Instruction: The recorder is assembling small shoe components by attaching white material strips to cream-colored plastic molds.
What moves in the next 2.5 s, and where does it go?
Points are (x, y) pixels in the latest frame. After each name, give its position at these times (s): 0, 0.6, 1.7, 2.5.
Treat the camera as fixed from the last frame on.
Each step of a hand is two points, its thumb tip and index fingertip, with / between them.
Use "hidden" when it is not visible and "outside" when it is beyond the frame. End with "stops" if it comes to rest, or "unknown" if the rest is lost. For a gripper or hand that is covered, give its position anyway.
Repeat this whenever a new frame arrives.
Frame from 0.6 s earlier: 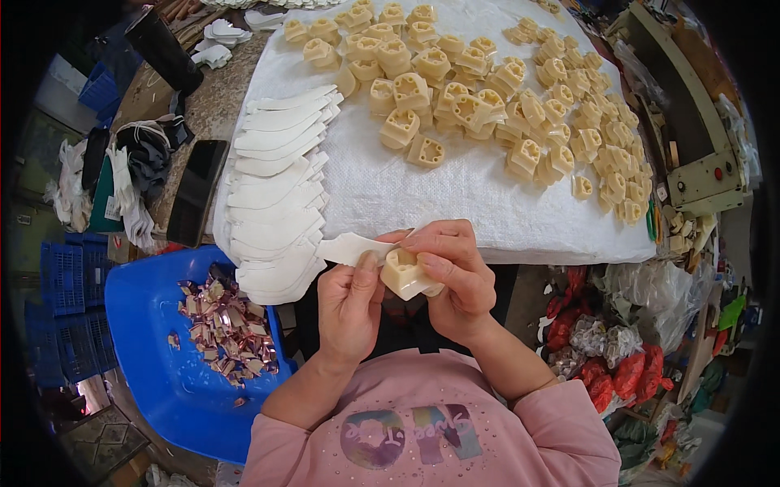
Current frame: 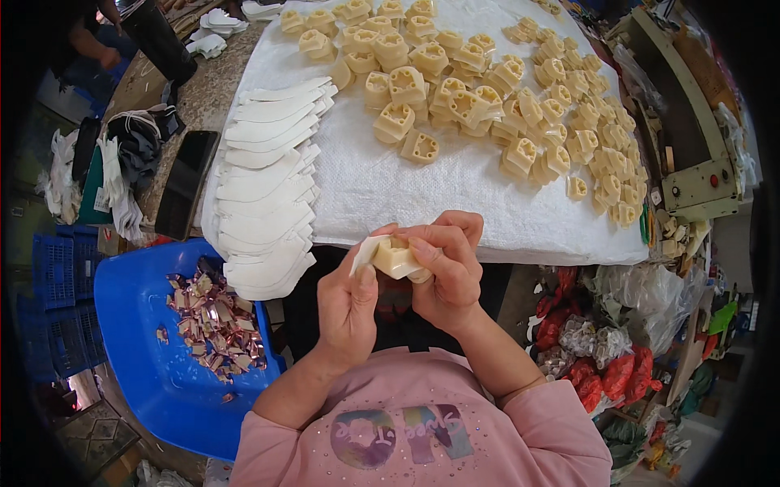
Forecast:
white material strip: (366, 252) (378, 259) (372, 256) (412, 273)
left hand: (357, 261)/(381, 234) (375, 267)/(378, 245) (370, 272)/(373, 267) (394, 287)/(396, 285)
right hand: (407, 254)/(411, 240) (413, 269)/(404, 255) (395, 279)/(393, 259) (433, 276)/(412, 262)

